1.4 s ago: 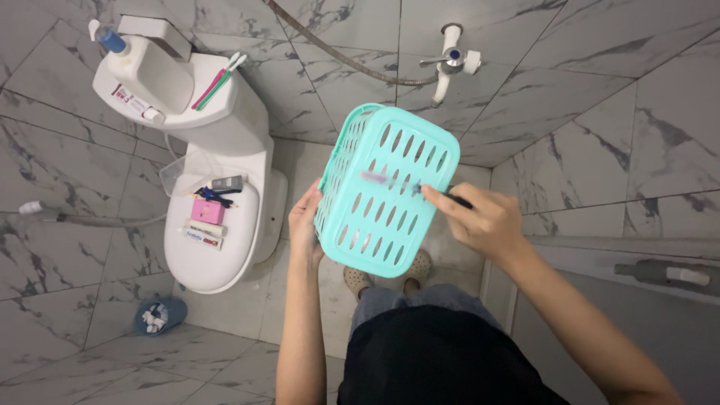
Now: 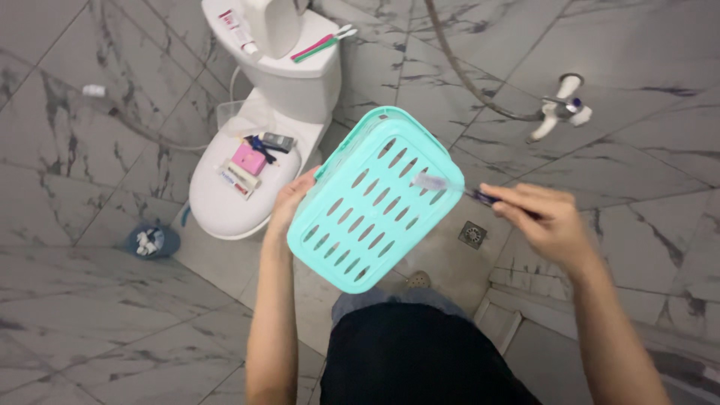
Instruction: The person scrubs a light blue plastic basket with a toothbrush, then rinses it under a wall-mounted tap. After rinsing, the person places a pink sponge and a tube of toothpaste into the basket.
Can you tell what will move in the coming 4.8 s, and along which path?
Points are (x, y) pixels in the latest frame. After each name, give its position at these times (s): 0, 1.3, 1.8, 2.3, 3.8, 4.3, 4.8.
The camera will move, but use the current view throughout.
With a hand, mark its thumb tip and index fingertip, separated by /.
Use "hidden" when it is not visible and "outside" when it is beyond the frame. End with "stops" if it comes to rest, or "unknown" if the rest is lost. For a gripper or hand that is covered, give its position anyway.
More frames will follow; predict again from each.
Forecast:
light blue plastic basket: (375, 200) (297, 224) (296, 225) (287, 225) (317, 224) (324, 193) (358, 223)
purple toothbrush: (470, 194) (349, 181) (356, 172) (382, 195) (392, 180) (450, 186) (578, 109)
left hand: (312, 179)/(321, 168) (233, 193)/(246, 186) (232, 198)/(244, 190) (225, 199)/(238, 190) (260, 195)/(271, 189) (295, 197)/(300, 203) (342, 227)/(342, 234)
right hand: (495, 212)/(486, 191) (368, 184)/(355, 171) (376, 180)/(364, 169) (396, 196)/(384, 187) (406, 190)/(396, 181) (448, 195)/(440, 185) (578, 134)/(586, 120)

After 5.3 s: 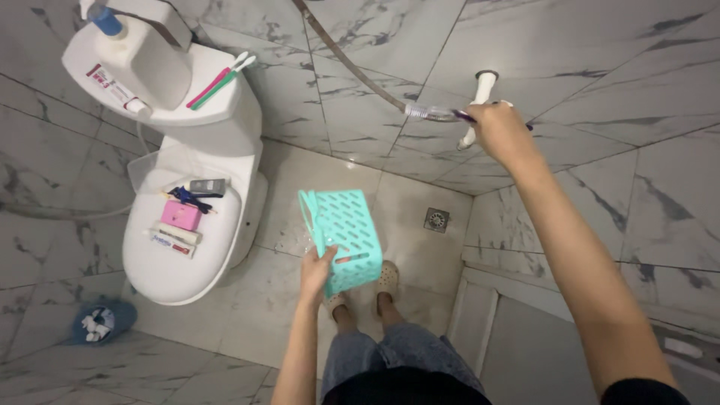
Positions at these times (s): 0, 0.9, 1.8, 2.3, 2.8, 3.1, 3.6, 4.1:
light blue plastic basket: (343, 240) (354, 235) (336, 269) (341, 254) (353, 232) stops
purple toothbrush: (464, 115) (462, 145) (424, 178) (431, 185) (433, 200) stops
left hand: (333, 246)/(337, 245) (344, 242)/(343, 240) (325, 281)/(327, 280) (331, 267)/(332, 267) (344, 247)/(344, 243) stops
right hand: (475, 125)/(467, 116) (474, 146)/(459, 131) (411, 152)/(413, 155) (423, 166)/(433, 147) (432, 167)/(422, 170) (434, 171)/(421, 176) (431, 160)/(430, 162) (438, 143)/(437, 165)

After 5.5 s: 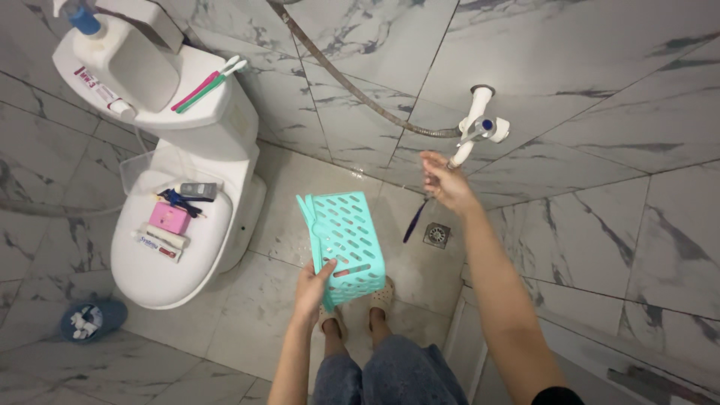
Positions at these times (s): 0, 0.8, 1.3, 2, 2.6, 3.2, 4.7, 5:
light blue plastic basket: (345, 247) (313, 272) (277, 304) (186, 362) (142, 398) (134, 390) (302, 290) (375, 230)
purple toothbrush: (424, 202) (471, 184) (303, 243) (144, 299) (28, 319) (45, 289) (143, 262) (143, 262)
chrome tap lever with blue cap: (479, 129) (467, 135) hidden hidden hidden hidden (351, 133) (428, 142)
left hand: (333, 260)/(335, 254) (303, 284)/(307, 280) (266, 321)/(272, 316) (180, 380)/(189, 375) outside outside/(150, 404) (293, 296)/(299, 282) (367, 231)/(370, 217)
right hand: (427, 164)/(426, 162) (442, 145)/(466, 152) (450, 159)/(451, 165) (267, 218)/(259, 207) (173, 264)/(175, 263) (152, 279)/(152, 274) (334, 141)/(338, 126) (395, 146)/(408, 150)

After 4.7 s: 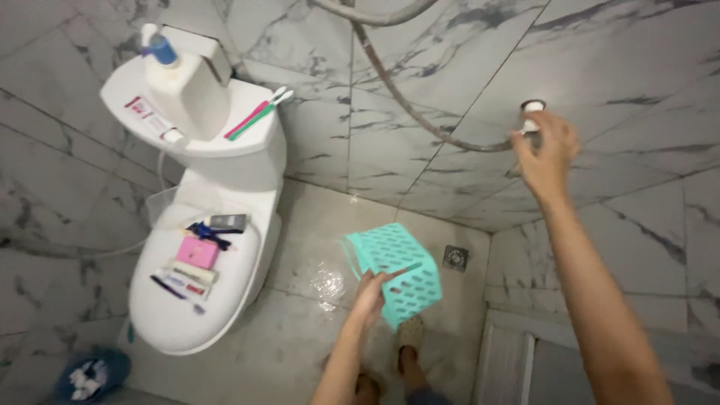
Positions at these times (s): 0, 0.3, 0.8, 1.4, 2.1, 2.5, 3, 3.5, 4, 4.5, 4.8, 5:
light blue plastic basket: (398, 272) (501, 240) (587, 228) (599, 232) (581, 216) (561, 215) (538, 212) (536, 201) (543, 230) (550, 248) (558, 247) (550, 257)
chrome tap lever with blue cap: (529, 135) (650, 176) outside outside outside stops
left hand: (390, 275)/(395, 264) (496, 239)/(497, 226) (593, 220)/(598, 213) (608, 212)/(609, 208) (556, 208)/(560, 205) (531, 205)/(535, 203) (509, 207)/(513, 205) (506, 199)/(512, 200) (518, 214)/(525, 225) (592, 209)/(566, 186) (593, 233)/(583, 210) (587, 192)/(565, 175)
right hand: (518, 137)/(532, 123) (611, 168)/(622, 177) outside outside (587, 215)/(602, 192) (575, 211)/(581, 188) (583, 194)/(594, 179) (599, 205)/(588, 207) (538, 263)/(526, 254) (551, 274)/(536, 264) (563, 272)/(546, 261) (565, 282)/(547, 270)

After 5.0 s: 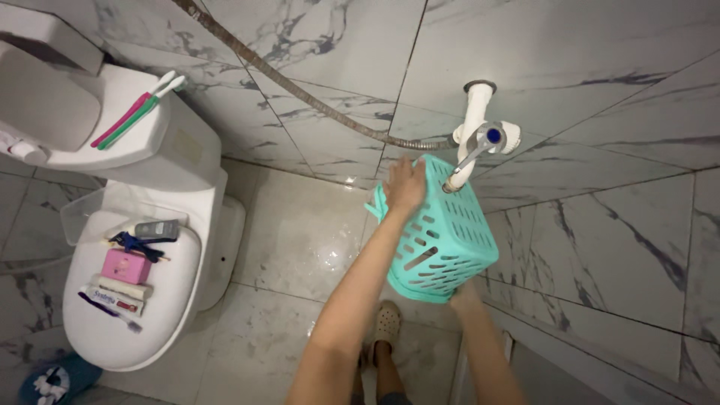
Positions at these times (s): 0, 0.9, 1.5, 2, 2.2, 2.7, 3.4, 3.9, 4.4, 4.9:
light blue plastic basket: (441, 232) (443, 232) (441, 230) (445, 226) (441, 219) (443, 234) (410, 210) (418, 212) (409, 220) (420, 213)
left hand: (425, 165)/(407, 156) (416, 166)/(402, 157) (439, 170)/(404, 154) (457, 215)/(429, 183) (446, 228)/(415, 200) (429, 174)/(423, 164) (432, 212)/(408, 177) (445, 237)/(430, 196) (412, 162)/(385, 142) (422, 197)/(390, 176)
right hand: (461, 251)/(444, 245) (469, 249)/(454, 239) (462, 249)/(447, 239) (464, 241)/(451, 227) (468, 246)/(456, 234) (472, 263)/(465, 252) (457, 226)/(454, 224) (463, 237)/(459, 235) (448, 236)/(458, 227) (460, 231)/(468, 223)

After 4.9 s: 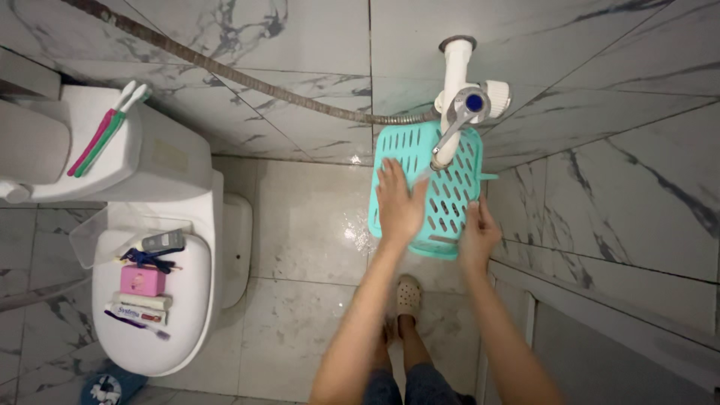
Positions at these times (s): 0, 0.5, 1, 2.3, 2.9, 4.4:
light blue plastic basket: (428, 189) (412, 192) (408, 199) (404, 189) (425, 204) (426, 219)
left hand: (425, 175)/(390, 156) (402, 159)/(390, 140) (376, 166)/(371, 146) (359, 165)/(371, 166) (385, 182)/(386, 189) (395, 184)/(391, 187)
right hand: (472, 203)/(480, 193) (461, 196)/(453, 192) (454, 209)/(437, 207) (452, 189)/(433, 184) (474, 219)/(474, 202) (476, 212)/(470, 194)

